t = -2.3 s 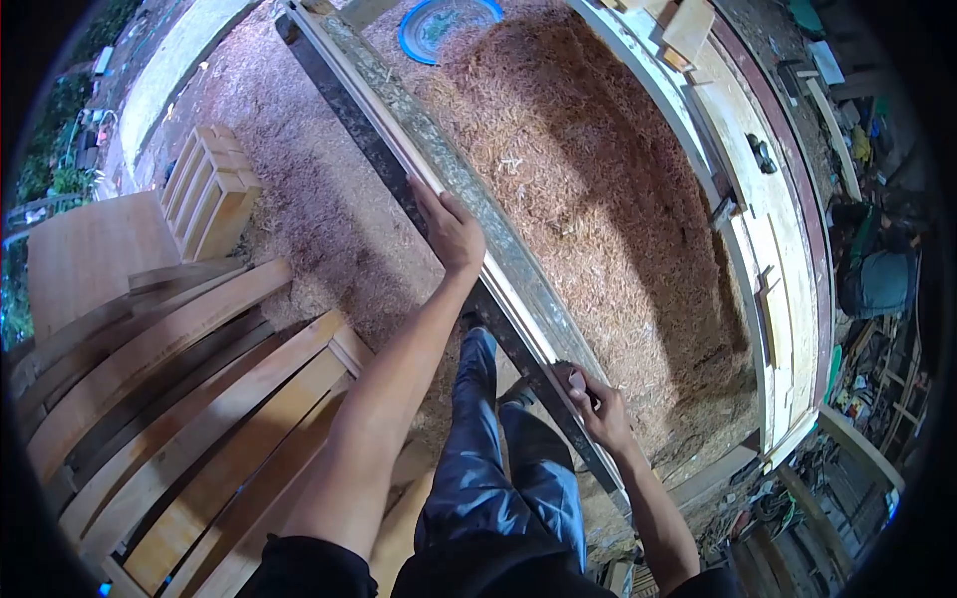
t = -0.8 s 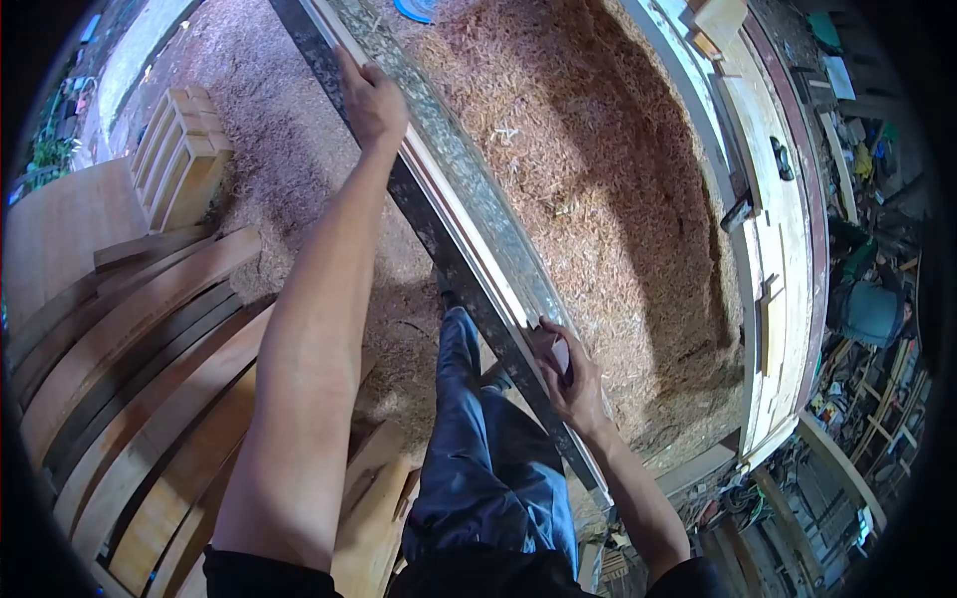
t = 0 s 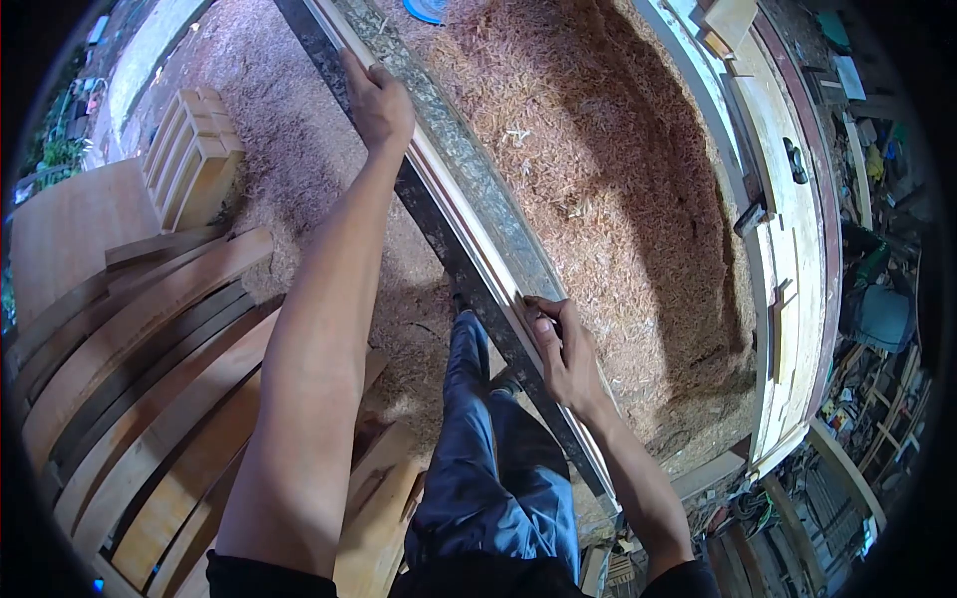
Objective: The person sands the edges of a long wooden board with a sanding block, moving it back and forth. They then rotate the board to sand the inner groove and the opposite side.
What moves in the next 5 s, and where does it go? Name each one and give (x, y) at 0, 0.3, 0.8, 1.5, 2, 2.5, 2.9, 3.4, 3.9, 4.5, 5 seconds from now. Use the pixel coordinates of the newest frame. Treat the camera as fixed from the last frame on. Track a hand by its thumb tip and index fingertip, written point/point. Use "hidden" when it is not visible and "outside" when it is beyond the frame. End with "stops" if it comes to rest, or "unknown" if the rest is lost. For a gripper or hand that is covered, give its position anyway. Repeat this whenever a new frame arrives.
long grooved wooden board: (446, 191) (444, 190) (442, 190) (439, 181) (442, 186) (433, 173) (436, 175) (437, 177) (435, 173) (434, 173) (432, 180)
small sanding block: (547, 327) (541, 328) (534, 303) (528, 284) (511, 266) (472, 198) (520, 299) (532, 302) (530, 297) (521, 285) (446, 161)
right hand: (537, 324)/(544, 304) (536, 325)/(544, 301) (520, 303)/(530, 278) (524, 271)/(515, 269) (508, 259)/(504, 249) (464, 190)/(463, 183) (514, 292)/(517, 277) (524, 294)/(520, 280) (525, 292)/(522, 280) (516, 276)/(513, 265) (436, 149)/(444, 153)

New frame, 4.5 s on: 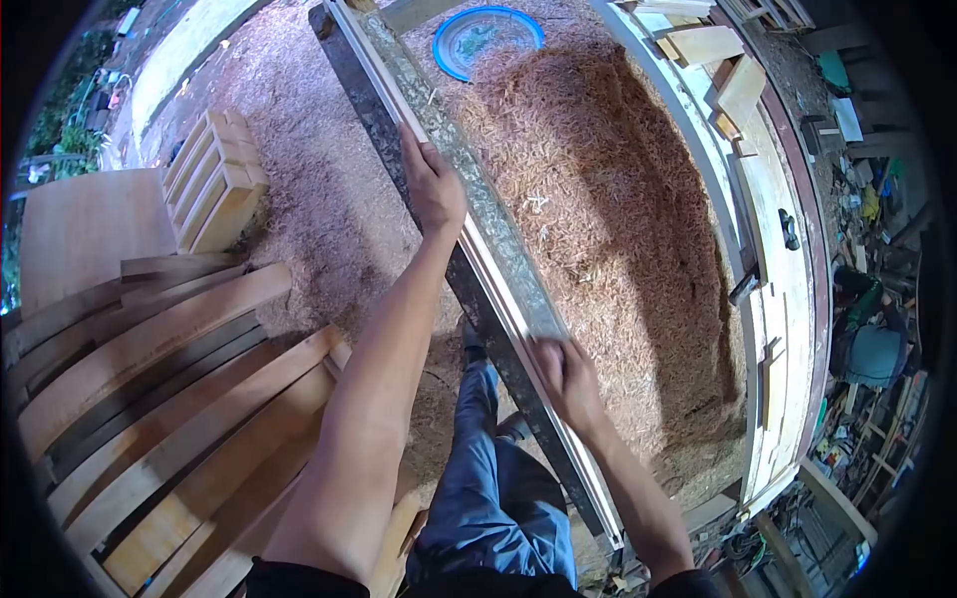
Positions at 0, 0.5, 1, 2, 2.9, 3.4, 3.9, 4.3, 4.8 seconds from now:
long grooved wooden board: (478, 254) (475, 259) (481, 259) (481, 257) (470, 240) (443, 194) (432, 170) (434, 180) (432, 169)
small sanding block: (549, 357) (495, 251) (567, 394) (524, 301) (536, 328) (467, 189) (518, 296) (437, 147) (492, 252)
left hand: (426, 143)/(400, 123) (426, 142)/(398, 123) (427, 143)/(398, 122) (427, 143)/(400, 126) (425, 144)/(401, 125) (379, 71)/(362, 61) stops
right hand: (546, 350)/(542, 339) (489, 241)/(493, 241) (563, 385)/(558, 377) (520, 294)/(518, 288) (531, 319)/(530, 309) (460, 178)/(464, 177) (512, 284)/(512, 280) (429, 140)/(436, 140) (488, 243)/(492, 234)

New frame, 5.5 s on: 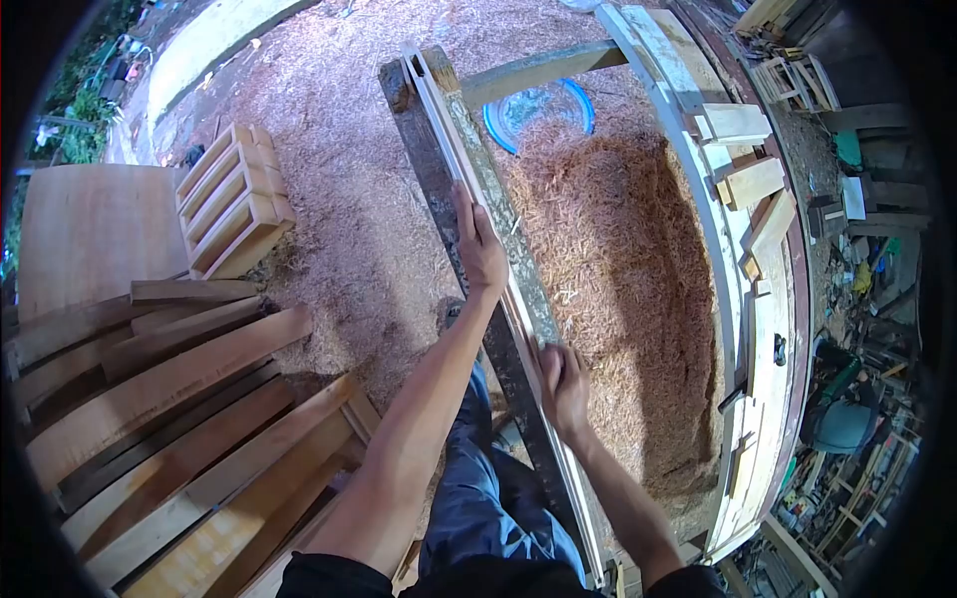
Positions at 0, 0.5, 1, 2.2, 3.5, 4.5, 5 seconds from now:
long grooved wooden board: (516, 309) (510, 298) (505, 290) (501, 281) (496, 268) stops
small sanding block: (553, 363) (564, 413) (531, 293) (537, 312) (522, 269) (550, 351) (509, 238)
left hand: (480, 207)/(461, 181) (456, 149)/(435, 130) (451, 135)/(434, 113) stops
right hand: (552, 354)/(551, 347) (566, 402)/(563, 394) (530, 288)/(529, 282) (536, 305)/(535, 299) (522, 259)/(518, 256) (552, 340)/(546, 335) (506, 230)/(508, 232)

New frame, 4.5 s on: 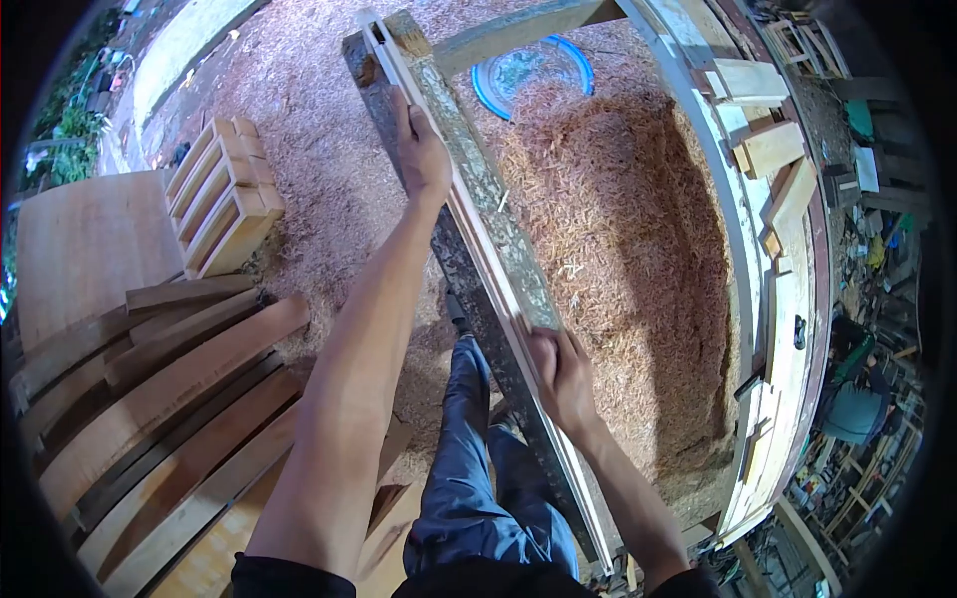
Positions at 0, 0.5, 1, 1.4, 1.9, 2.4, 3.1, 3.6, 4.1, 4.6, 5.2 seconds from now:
long grooved wooden board: (486, 260) (481, 260) (477, 253) (480, 248) (477, 251) (468, 227) (456, 193) (449, 182) (445, 179) (438, 169) (446, 176)
small sanding block: (544, 350) (489, 221) (485, 204) (550, 371) (477, 197) (517, 277) (484, 216) (494, 227) (417, 69) (450, 129) (498, 250)
left hand: (415, 103)/(392, 83) (417, 105)/(393, 83) (414, 106)/(392, 84) (413, 105)/(392, 84) (413, 106)/(393, 86) (403, 99)/(386, 81) (382, 59)/(381, 53) (379, 55)/(379, 52) (382, 57)/(382, 57) (382, 54)/(377, 52) (383, 55)/(372, 49)
right hand: (545, 338)/(540, 330) (484, 212)/(488, 213) (478, 191)/(486, 202) (547, 359)/(545, 348) (471, 183)/(472, 188) (516, 267)/(513, 267) (487, 200)/(484, 203) (494, 212)/(490, 211) (412, 52)/(418, 71) (445, 112)/(449, 126) (491, 226)/(493, 227)

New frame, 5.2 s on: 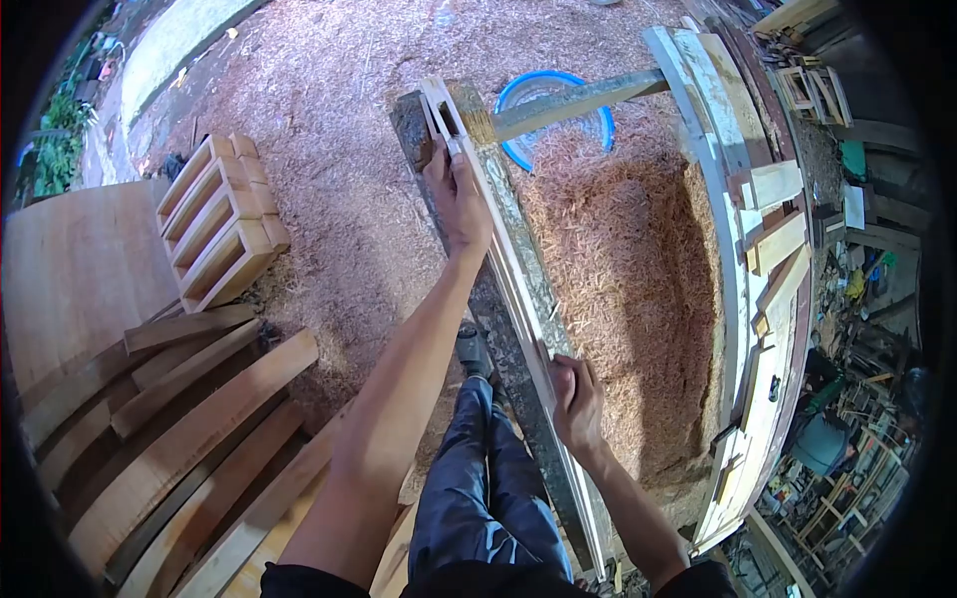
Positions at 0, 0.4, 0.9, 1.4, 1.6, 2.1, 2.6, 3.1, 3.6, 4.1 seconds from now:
small sanding block: (564, 380) (521, 246) (560, 364) (496, 188) (496, 181) (565, 361) (564, 365) (527, 256) (485, 139) (573, 404)
right hand: (562, 362)/(557, 354) (521, 232)/(521, 230) (555, 357)/(558, 344) (493, 175)/(499, 183) (489, 171)/(497, 177) (573, 353)/(557, 347) (568, 357)/(556, 350) (526, 240)/(524, 251) (480, 122)/(482, 143) (578, 396)/(567, 388)

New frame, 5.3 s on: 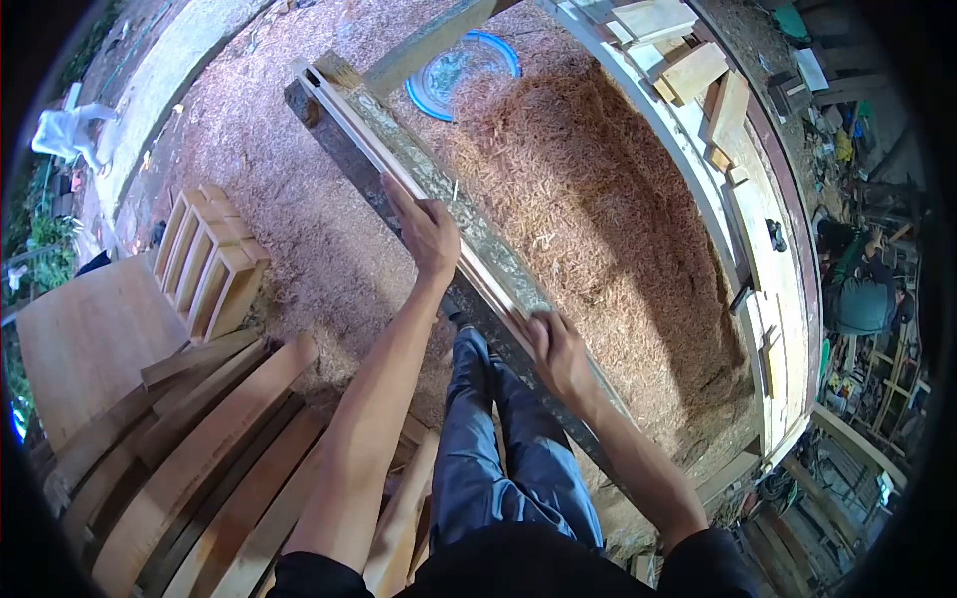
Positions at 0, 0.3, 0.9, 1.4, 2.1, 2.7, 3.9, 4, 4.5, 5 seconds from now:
long grooved wooden board: (481, 277) (472, 268) (452, 241) (430, 215) (412, 197) (382, 162) (540, 353) (553, 370) (558, 377) (492, 291)
small sanding block: (535, 330) (499, 295) (534, 321) (492, 271) (391, 144) (341, 86) (597, 401) (619, 424) (612, 429) (553, 339)
left hand: (427, 197)/(382, 175) (425, 196)/(383, 175) (355, 116)/(326, 110) (346, 117)/(325, 107) (341, 114)/(327, 109) (317, 93)/(313, 91) (519, 308)/(474, 291) (537, 332)/(493, 315) (549, 349)/(497, 318) (443, 209)/(381, 188)
right hand: (533, 322)/(534, 313) (496, 287)/(503, 279) (530, 314)/(528, 308) (490, 259)/(487, 256) (387, 133)/(394, 143) (335, 74)/(343, 86) (598, 396)/(597, 390) (619, 416)/(615, 412) (611, 426)/(608, 419) (548, 331)/(547, 328)

